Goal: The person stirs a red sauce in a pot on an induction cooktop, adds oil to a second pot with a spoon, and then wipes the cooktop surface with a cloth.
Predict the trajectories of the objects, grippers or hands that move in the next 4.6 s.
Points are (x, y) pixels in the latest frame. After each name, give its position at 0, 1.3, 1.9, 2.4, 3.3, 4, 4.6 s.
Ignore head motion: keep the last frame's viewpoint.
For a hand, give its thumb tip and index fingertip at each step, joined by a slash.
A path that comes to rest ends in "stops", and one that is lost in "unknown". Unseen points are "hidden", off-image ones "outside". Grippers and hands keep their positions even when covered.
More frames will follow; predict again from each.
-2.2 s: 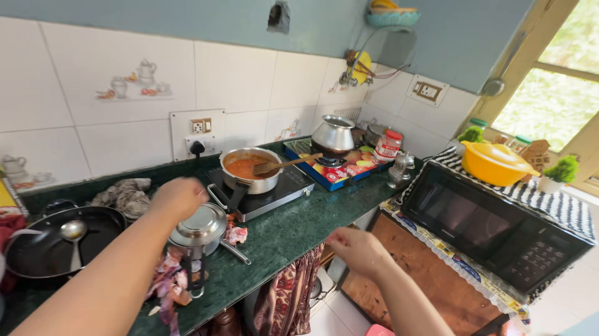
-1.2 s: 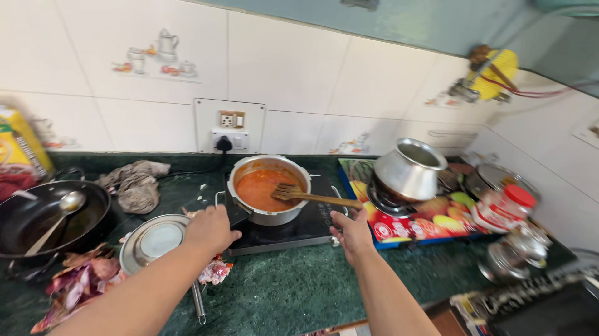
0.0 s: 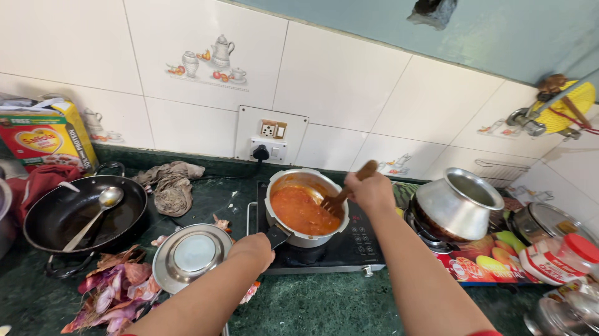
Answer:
wooden spatula: (347, 189) (336, 203) (320, 221) (329, 214) (321, 228) (324, 215) (321, 227)
left hand: (269, 258)/(257, 244) (257, 252)/(248, 248) (252, 263)/(249, 257) (256, 249)/(250, 250) (256, 254)/(251, 251) (253, 251)/(254, 244) (258, 246)/(252, 248)
right hand: (347, 178)/(353, 190) (334, 198)/(334, 208) (324, 221)/(320, 220) (325, 207)/(328, 213) (326, 230)/(318, 225) (322, 218)/(323, 213) (366, 275)/(371, 261)

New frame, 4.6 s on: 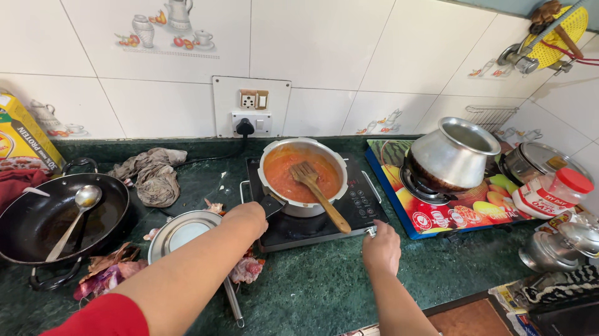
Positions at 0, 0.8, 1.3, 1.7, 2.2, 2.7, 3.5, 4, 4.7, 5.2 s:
red cloth: (19, 182) (19, 182) (19, 182) (19, 182) (19, 182) outside (17, 193) (1, 156) outside (90, 22)
left hand: (260, 226)/(254, 229) (265, 227)/(250, 223) (279, 222)/(252, 219) (201, 207)/(209, 193) (51, 193)/(42, 192) (27, 183)/(33, 185) (21, 163)/(21, 153) (53, 99)/(65, 95) outside outside
right hand: (371, 238)/(375, 224) (372, 219)/(369, 202) (394, 188)/(396, 173) (346, 153)/(342, 130) (228, 174)/(217, 163) (161, 179)/(153, 172) (138, 180)/(134, 176) (39, 91)/(24, 99) outside outside

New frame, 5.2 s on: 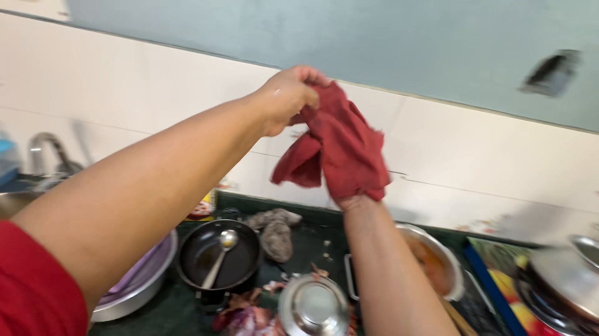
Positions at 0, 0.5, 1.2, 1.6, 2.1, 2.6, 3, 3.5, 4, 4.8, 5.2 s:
pressure cooker of red sauce: (431, 262) (431, 262) (431, 262) (412, 266) (415, 265) (416, 268) (419, 266) (418, 265) (418, 267) (421, 265) (424, 266)
red cloth: (339, 145) (583, 258) (555, 320) (491, 280) (513, 303) outside (563, 313) (537, 319) outside outside outside
left hand: (311, 108)/(325, 85) (533, 226)/(508, 225) (383, 279)/(364, 265) (368, 314)/(350, 298) (375, 309)/(358, 307) (378, 315)/(361, 313) (379, 309)/(362, 309) (378, 310)/(361, 308) (377, 312)/(358, 308) (373, 315)/(366, 307) (393, 317)/(377, 310)
right hand: (326, 135)/(316, 122) outside (512, 289)/(514, 281) (471, 282)/(464, 266) (488, 309)/(464, 304) outside (533, 306)/(511, 289) (474, 330)/(459, 313) outside outside outside

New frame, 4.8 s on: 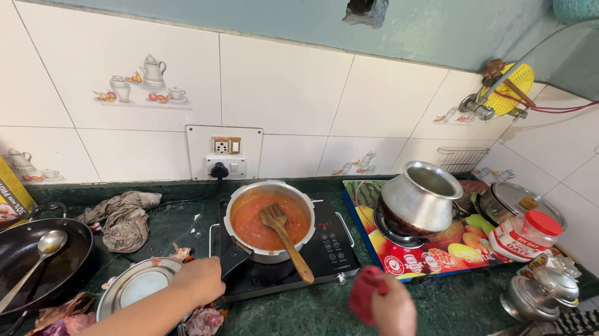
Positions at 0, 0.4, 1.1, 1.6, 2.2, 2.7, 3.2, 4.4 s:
wooden spatula: (287, 243) (287, 243) (287, 243) (287, 243) (287, 243) (287, 239) (289, 222) (303, 209)
red cloth: (367, 293) (430, 313) (399, 314) stops
left hand: (217, 285)/(212, 277) (237, 281)/(224, 277) (222, 284)/(208, 264) (230, 278)/(216, 259) (264, 259)/(237, 234) (248, 281)/(227, 268) (242, 281)/(230, 278) (232, 277)/(226, 266)
right hand: (381, 292)/(370, 281) (374, 289)/(372, 266) (355, 264)/(339, 255) (359, 258)/(349, 251) (385, 289)/(382, 279) (300, 278)/(291, 246) (293, 222)/(292, 225) (328, 195)/(311, 201)

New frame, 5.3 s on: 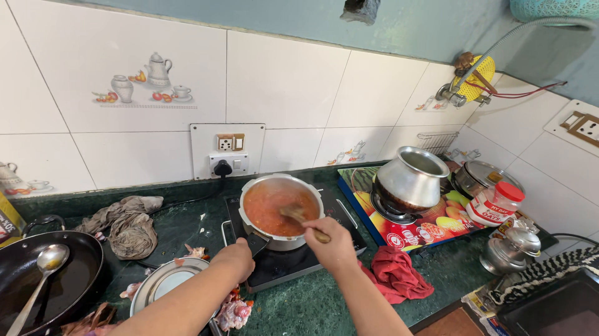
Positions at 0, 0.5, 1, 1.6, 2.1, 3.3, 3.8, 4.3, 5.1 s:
pressure cooker of red sauce: (281, 211) (281, 210) (284, 211) (296, 205) (306, 188) (340, 97) (443, 157) (442, 188) (436, 187)
wooden spatula: (303, 222) (441, 204) stops
red cloth: (395, 275) (404, 275) (426, 261) (414, 248) (459, 183) (327, 197) (435, 195) (447, 197) (447, 197)
round aluminium pot: (411, 179) (411, 179) (411, 179) (411, 179) (411, 179) (286, 194) (292, 199) stops
left hand: (243, 264)/(240, 252) (252, 261)/(242, 255) (260, 268)/(246, 264) (275, 260)/(261, 263) (286, 250)/(278, 256) (295, 150)/(285, 157) (407, 195)/(402, 202) (414, 221)/(404, 215) (404, 219)/(390, 216)
right hand: (310, 233)/(303, 228) (359, 267)/(375, 243) (427, 263)/(431, 265) (414, 257)/(421, 247) (463, 166)/(463, 173) (318, 175)/(321, 179) (443, 176)/(446, 181) (528, 228)/(521, 231) (522, 254)/(515, 253)

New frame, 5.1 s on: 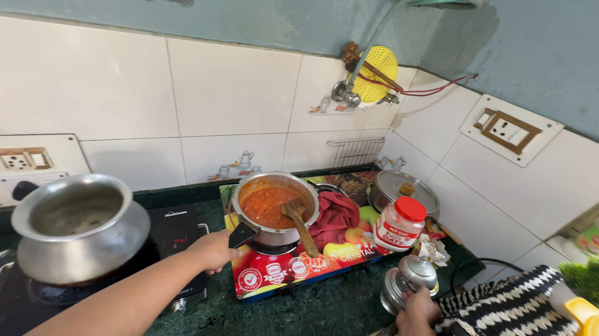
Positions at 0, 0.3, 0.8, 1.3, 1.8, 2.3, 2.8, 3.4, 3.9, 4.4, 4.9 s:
pressure cooker of red sauce: (275, 208) (265, 209) (215, 215) stops
steel oil container with hinged lid: (408, 285) (401, 277) (317, 257) outside outside outside outside outside outside outside outside
small steel oil spoon: hidden hidden hidden hidden hidden hidden hidden hidden outside (9, 137) outside
left hand: (241, 252)/(230, 247) (227, 241)/(213, 228) (133, 209)/(132, 194) (71, 206)/(108, 137) outside outside outside outside outside outside outside
right hand: (420, 288)/(415, 287) (403, 290)/(406, 281) unknown

